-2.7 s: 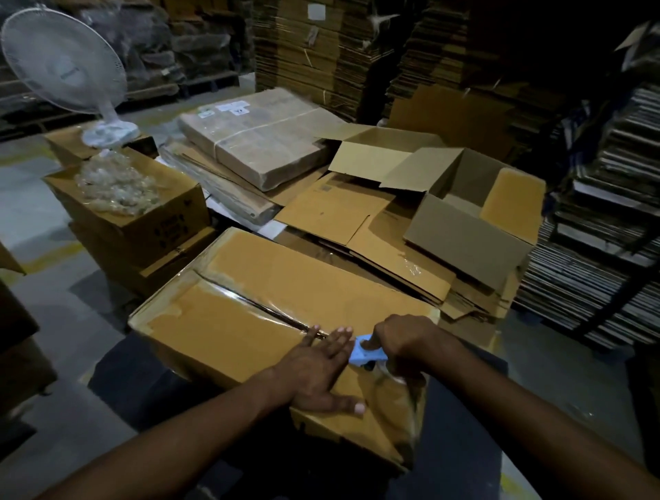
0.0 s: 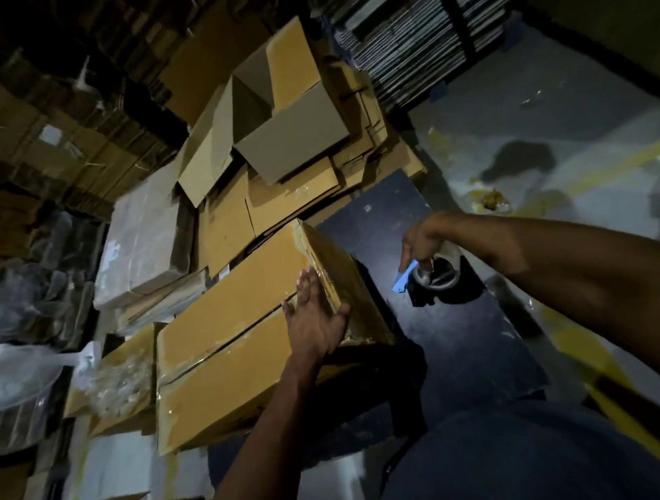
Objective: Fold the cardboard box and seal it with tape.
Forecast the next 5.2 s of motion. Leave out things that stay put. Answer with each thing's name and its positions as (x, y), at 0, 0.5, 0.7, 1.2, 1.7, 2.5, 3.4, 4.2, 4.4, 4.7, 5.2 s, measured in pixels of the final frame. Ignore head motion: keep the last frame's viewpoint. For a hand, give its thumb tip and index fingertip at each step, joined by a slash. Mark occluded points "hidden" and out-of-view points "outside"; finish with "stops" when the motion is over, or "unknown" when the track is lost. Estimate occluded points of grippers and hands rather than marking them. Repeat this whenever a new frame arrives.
brown cardboard box with taped seam: (263, 335) (262, 333) (263, 323) (262, 319) (250, 328) (228, 341) (207, 342) (234, 327) (225, 338) (222, 328) (240, 293)
left hand: (345, 300)/(309, 267) (344, 300)/(307, 269) (343, 299)/(307, 267) (346, 298)/(310, 267) (314, 318)/(283, 290) (205, 382)/(196, 355) (168, 418)/(155, 394) (143, 370)/(144, 360) (204, 345)/(201, 328) (291, 347)/(261, 323) (289, 349)/(261, 323)
right hand: (424, 278)/(403, 268) (398, 273)/(408, 260) (334, 229)/(343, 228) (334, 246)/(339, 245) (295, 255)/(288, 235) (201, 380)/(217, 340) (166, 407)/(162, 385) (216, 300)/(214, 272) (245, 277)/(253, 244) (259, 278)/(281, 250) (274, 262)/(294, 263)

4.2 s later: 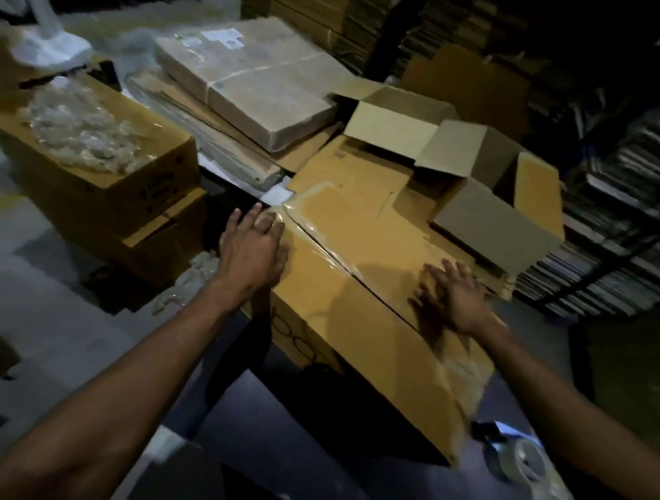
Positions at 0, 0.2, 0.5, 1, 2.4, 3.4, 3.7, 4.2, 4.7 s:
brown cardboard box with taped seam: (366, 309) (354, 310) (380, 311) (426, 309) stops
blue tape dispenser with tape roll: (516, 454) (516, 454) (516, 454) (516, 454) (495, 461) (461, 414) (457, 410) (451, 403) (454, 409)
left hand: (283, 243)/(274, 226) (415, 340)/(389, 300) (481, 443)/(457, 378) (447, 424)/(451, 376) (467, 451)/(479, 461) (338, 406)/(346, 418) (345, 407)/(361, 427) (362, 401)/(363, 422) (385, 416)/(393, 386)
right hand: (410, 290)/(420, 262) (458, 313)/(470, 291) (480, 338)/(490, 329) (516, 353)/(498, 358) (515, 496)/(498, 441) (467, 432)/(431, 400) (464, 428)/(425, 397) (458, 422)/(420, 389) (463, 417)/(421, 391)

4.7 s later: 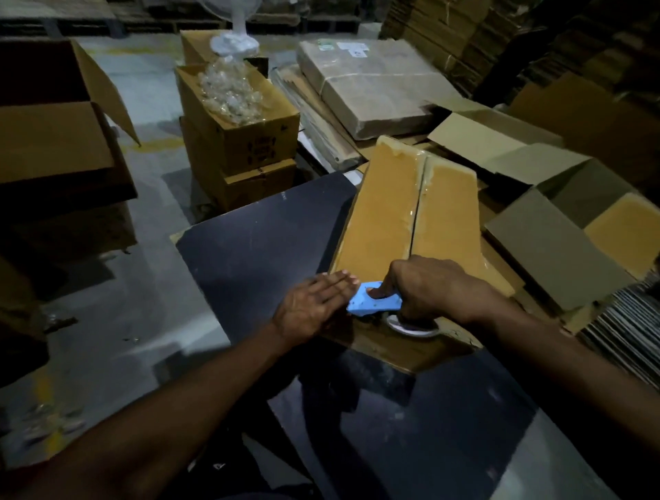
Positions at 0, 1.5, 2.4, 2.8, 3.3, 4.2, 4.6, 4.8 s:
brown cardboard box with taped seam: (412, 245) (399, 247) (405, 248) (406, 249) (421, 263) (427, 268) (427, 264) (425, 259)
blue tape dispenser with tape roll: (394, 308) (464, 359) (494, 387) (505, 403) (436, 434) (450, 422) stops
left hand: (339, 305)/(352, 279) (357, 313)/(379, 294) (397, 343)/(421, 325) (392, 343)/(417, 323) (399, 341)/(415, 326) (394, 346)/(414, 328) (394, 350)/(426, 330) (439, 337)/(460, 324)
right hand: (394, 307)/(370, 280) (478, 369)/(454, 329) (526, 406)/(495, 356) (528, 419)/(508, 384) (453, 421)/(447, 409) (382, 403)/(434, 361) (406, 358)/(437, 342) (439, 351)/(452, 335)

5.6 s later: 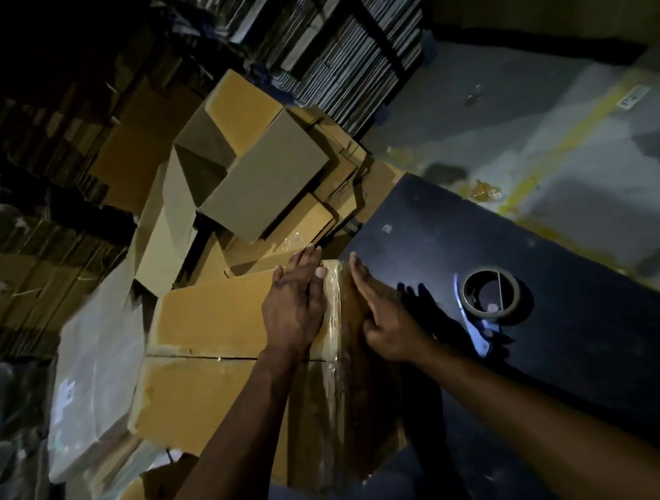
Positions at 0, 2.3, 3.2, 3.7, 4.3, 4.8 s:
brown cardboard box with taped seam: (268, 366) (276, 388) (263, 371) (265, 370) (262, 369) (254, 366)
left hand: (317, 268)/(316, 248) (295, 323)/(286, 292) (329, 421)/(306, 381) (347, 416)/(300, 371) (323, 400)/(297, 374) (325, 425)/(302, 384)
right hand: (365, 324)/(352, 260) (332, 386)/(323, 315) unknown

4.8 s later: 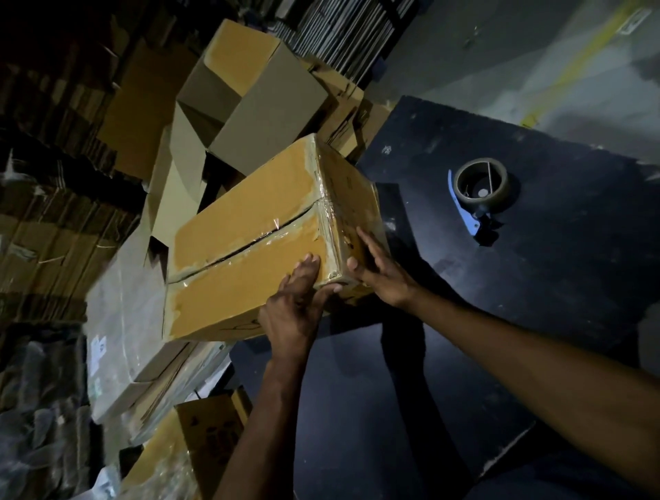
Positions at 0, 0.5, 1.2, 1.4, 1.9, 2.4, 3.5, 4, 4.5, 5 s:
brown cardboard box with taped seam: (273, 242) (271, 242) (267, 245) (270, 251) (282, 266) (289, 290) (280, 313) (291, 285) (291, 264) (289, 262)
left hand: (337, 282)/(315, 256) (334, 278)/(323, 257) (334, 238)/(318, 220) (335, 253)/(323, 227) (307, 351)/(292, 318) (314, 333)/(285, 329) (261, 405)/(229, 408) (259, 363)/(233, 370) (371, 306)/(313, 289) (358, 314)/(338, 294)
right hand: (345, 259)/(357, 226) (348, 251)/(357, 230) (334, 223)/(335, 193) (336, 209)/(331, 185) (329, 240)/(322, 234) (284, 293)/(288, 285) (248, 285)/(241, 265) (323, 242)/(313, 222) (382, 245)/(339, 232) (380, 285)/(343, 284)

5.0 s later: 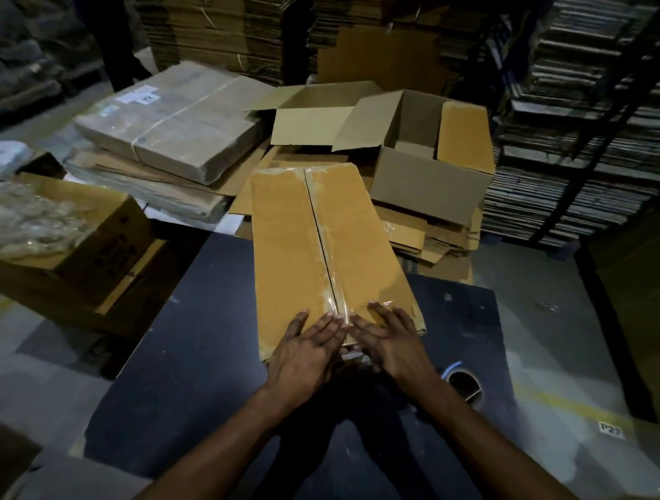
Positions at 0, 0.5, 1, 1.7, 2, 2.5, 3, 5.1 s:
blue tape dispenser with tape roll: (461, 385) (447, 391) (450, 396) (453, 372) (407, 354) (330, 342) (335, 335) (402, 329)
left hand: (338, 355)/(340, 328) (381, 367)/(387, 357) (410, 430)/(416, 434) (414, 351)/(434, 370) (359, 345)/(381, 353) (243, 361)/(240, 361) (241, 359)/(236, 368) (320, 367)/(316, 339)
right hand: (364, 359)/(350, 329) (454, 379)/(445, 366) (458, 392)/(445, 383) (482, 398)/(476, 372) (425, 384)/(412, 351) (339, 369)/(312, 366) (329, 343)/(295, 337) (390, 328)/(386, 314)

